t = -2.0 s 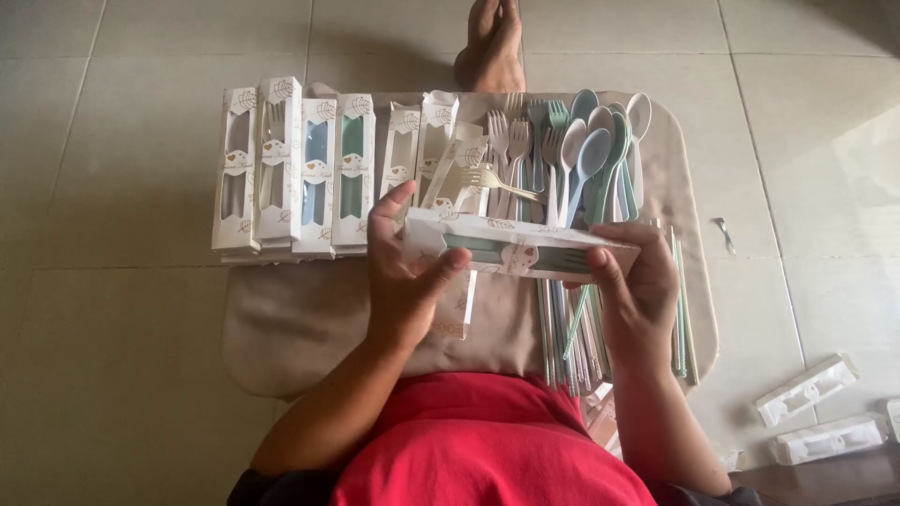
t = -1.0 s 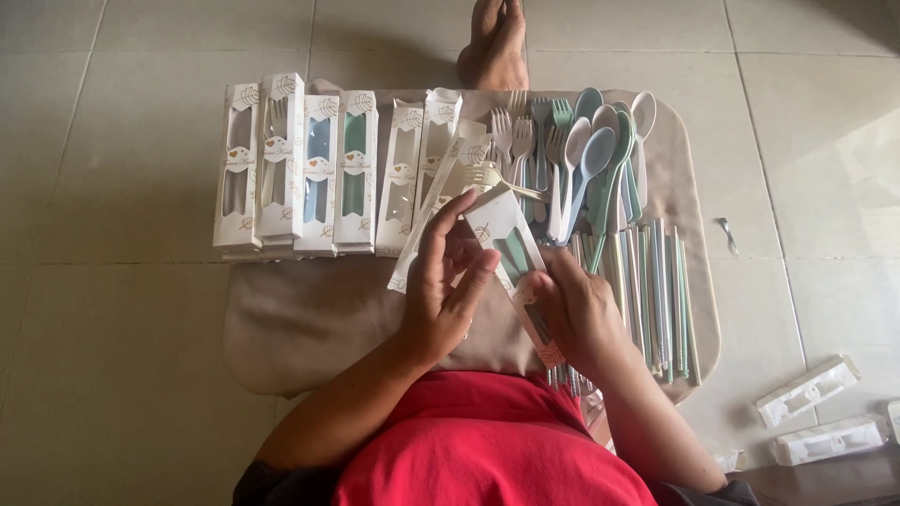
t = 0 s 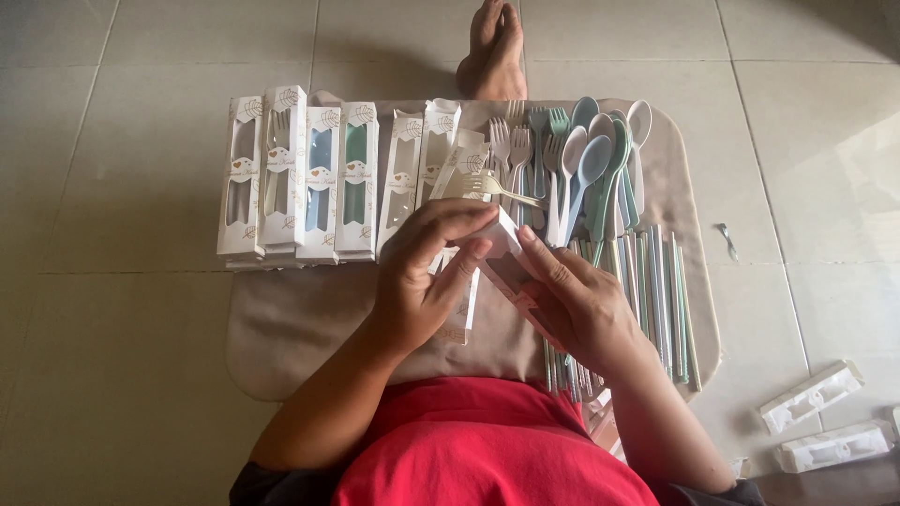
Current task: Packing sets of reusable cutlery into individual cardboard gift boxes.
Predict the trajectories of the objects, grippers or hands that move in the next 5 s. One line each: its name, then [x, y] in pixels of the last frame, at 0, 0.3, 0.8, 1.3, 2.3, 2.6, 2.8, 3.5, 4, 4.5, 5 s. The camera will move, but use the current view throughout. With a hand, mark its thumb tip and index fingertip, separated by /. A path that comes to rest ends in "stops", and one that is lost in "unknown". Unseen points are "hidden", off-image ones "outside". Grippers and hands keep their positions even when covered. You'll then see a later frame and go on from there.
white window box with green cutlery: [517, 273] [516, 282] [523, 271] [586, 265] [330, 147] [317, 171] stops
white window box for blue cutlery: [449, 186] [449, 186] [449, 186] [449, 186] [449, 186] [449, 186] [449, 186] [449, 186] [449, 186] [431, 212] [447, 210]
cream plastic fork: [503, 190] [503, 190] [503, 190] [503, 190] [503, 190] [503, 190] [503, 190] [503, 190] [503, 190] [503, 190] [528, 154]
left hand: [486, 242]/[496, 210] [482, 250]/[490, 204] [442, 237]/[445, 217] [517, 320]/[517, 310] [323, 215]/[303, 193] [309, 215]/[293, 203] [316, 211]/[296, 197] [329, 212]/[275, 167] [328, 226]/[287, 193] [435, 262]/[439, 207] [446, 260]/[440, 196]
right hand: [531, 290]/[525, 235] [529, 296]/[517, 240] [562, 276]/[561, 239] [650, 230]/[647, 186] [508, 305]/[523, 225] [518, 299]/[532, 225] [528, 297]/[543, 225] [535, 292]/[551, 222] [540, 291]/[557, 221] [530, 263]/[523, 233] [521, 222]/[534, 165]

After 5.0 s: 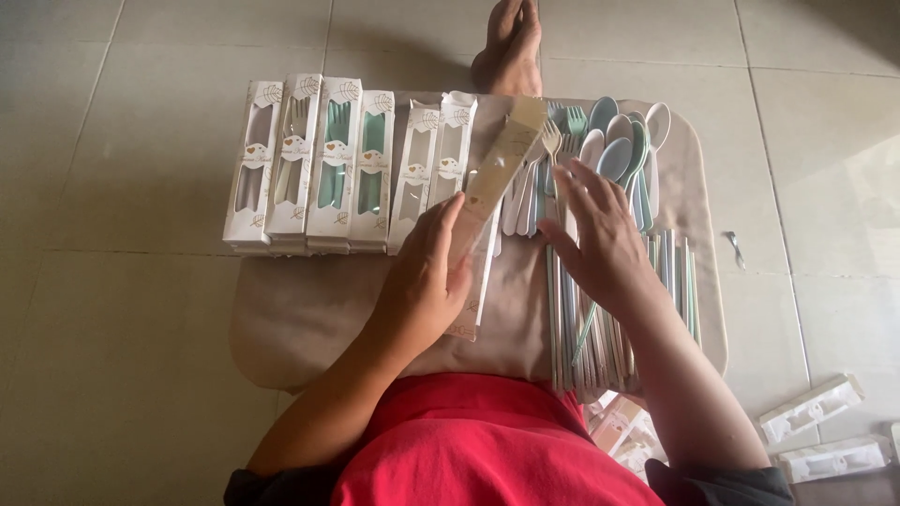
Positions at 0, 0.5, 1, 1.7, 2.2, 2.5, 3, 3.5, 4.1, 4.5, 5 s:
white window box for blue cutlery: [478, 204] [580, 209] [520, 220] [550, 264] [552, 251] [553, 260] [556, 278] [550, 279] [547, 279] [546, 279] [549, 286]
left hand: [462, 255]/[461, 190] [479, 267]/[471, 228] [392, 211]/[395, 202] [523, 261]/[486, 180] [551, 272]/[538, 231] [540, 289]/[543, 257] [543, 296]/[553, 275] [552, 296]/[536, 251] [546, 299]/[541, 255] [537, 301]/[536, 256] [537, 300]/[540, 271]
right hand: [540, 220]/[556, 163] [648, 196]/[725, 137] [623, 231]/[642, 185] [539, 291]/[538, 234] [585, 268]/[606, 223] [573, 269]/[583, 252] [563, 287]/[578, 277] [562, 280]/[571, 270] [567, 275]/[568, 270] [567, 282]/[560, 276] [572, 297]/[562, 278]

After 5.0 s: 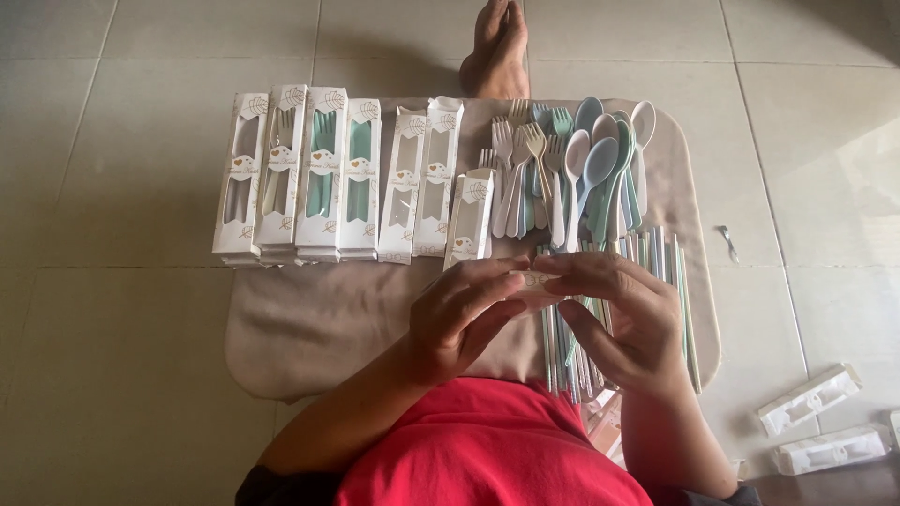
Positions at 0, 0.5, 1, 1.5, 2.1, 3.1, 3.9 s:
white window box for blue cutlery: [534, 290] [533, 289] [526, 286] [530, 291] [511, 230] [540, 275] [529, 278]
left hand: [524, 304]/[525, 275] [525, 305]/[528, 290] [525, 299]/[526, 290] [528, 304]/[523, 282] [508, 270]/[496, 219] [530, 304]/[526, 274] [512, 295]/[480, 239]
right hand: [558, 300]/[547, 281] [557, 297]/[551, 294] [535, 298]/[537, 292] [550, 303]/[551, 286] [522, 366]/[528, 326] [549, 294]/[567, 262] [569, 264]/[588, 233]

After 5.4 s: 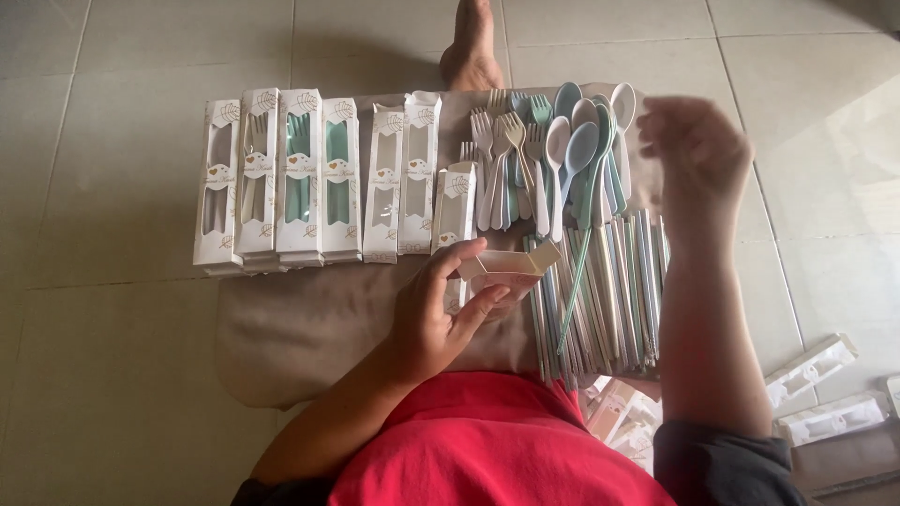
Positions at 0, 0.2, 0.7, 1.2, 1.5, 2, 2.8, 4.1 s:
white window box for blue cutlery: [503, 278] [502, 275] [497, 273] [495, 272] [491, 273] [503, 331] [495, 319] [500, 325]
blue plastic spoon: [572, 167] [572, 167] [573, 166] [646, 208] [485, 246] [524, 272] [510, 258] [508, 300]
left hand: [497, 293]/[475, 249] [496, 291]/[475, 245] [495, 287]/[471, 238] [496, 284]/[478, 234] [497, 278]/[467, 216] [524, 287]/[535, 286] [498, 276]/[518, 255] [508, 283]/[528, 262]
right hand: [656, 122]/[647, 113] [622, 117]/[613, 102] [611, 121]/[601, 117] [772, 142]/[736, 200] [520, 223]/[523, 222] [551, 211]/[545, 203] [630, 219]/[629, 221] [656, 205]/[647, 202]

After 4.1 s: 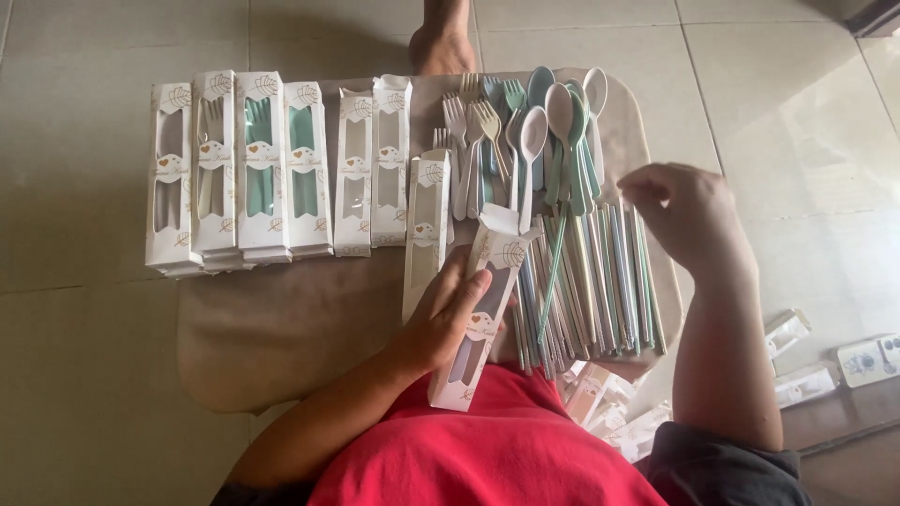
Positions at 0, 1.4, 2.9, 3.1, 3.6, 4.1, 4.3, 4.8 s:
white window box for blue cutlery: [480, 316] [486, 318] [493, 331] [491, 331] [476, 319] stops
blue plastic spoon: [488, 292] [497, 300] [507, 313] [506, 312] [486, 295] stops
left hand: [486, 274]/[506, 252] [510, 315]/[513, 265] [522, 328]/[528, 281] [524, 329]/[529, 281] [504, 309]/[500, 261] [502, 304]/[495, 266] stops
right hand: [629, 190]/[621, 188] [715, 190]/[725, 168] [526, 252]/[522, 239] [524, 251]/[522, 238] [548, 220]/[541, 210] [531, 250]/[521, 234] [533, 251]/[524, 235] [525, 248]/[523, 236]

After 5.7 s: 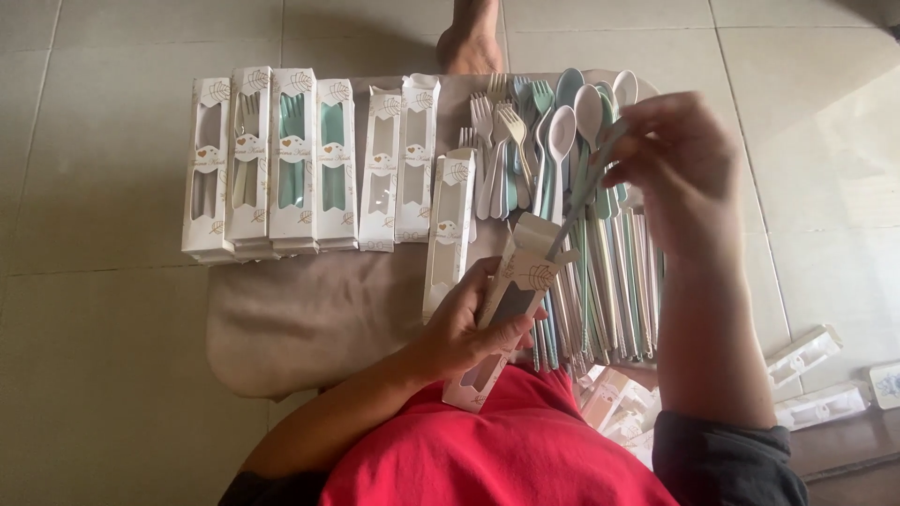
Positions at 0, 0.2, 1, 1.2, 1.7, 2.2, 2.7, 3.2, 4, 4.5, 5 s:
white window box for blue cutlery: [503, 322] [495, 320] [510, 316] [542, 271] [518, 281] [513, 286] [511, 285] [508, 285] [517, 271] [522, 239] [509, 236]
blue chopstick: [585, 194] [538, 234] hidden hidden hidden hidden hidden hidden hidden hidden hidden
left hand: [525, 324]/[527, 273] [519, 312]/[520, 268] [526, 328]/[523, 262] [527, 307]/[523, 252] [517, 311]/[501, 272] [509, 309]/[484, 269] [508, 313]/[484, 276] [504, 309]/[478, 272] [509, 295]/[504, 270] [514, 264]/[509, 238] [510, 257]/[487, 217]
right hand: [615, 151]/[626, 132] [557, 215]/[550, 197] [559, 278]/[555, 240] [577, 288]/[596, 268] [540, 320]/[530, 300] [562, 326]/[583, 288] [487, 328]/[507, 287] [565, 335]/[593, 269] [547, 280]/[546, 267] [553, 242]/[582, 197] [529, 237]/[534, 230]

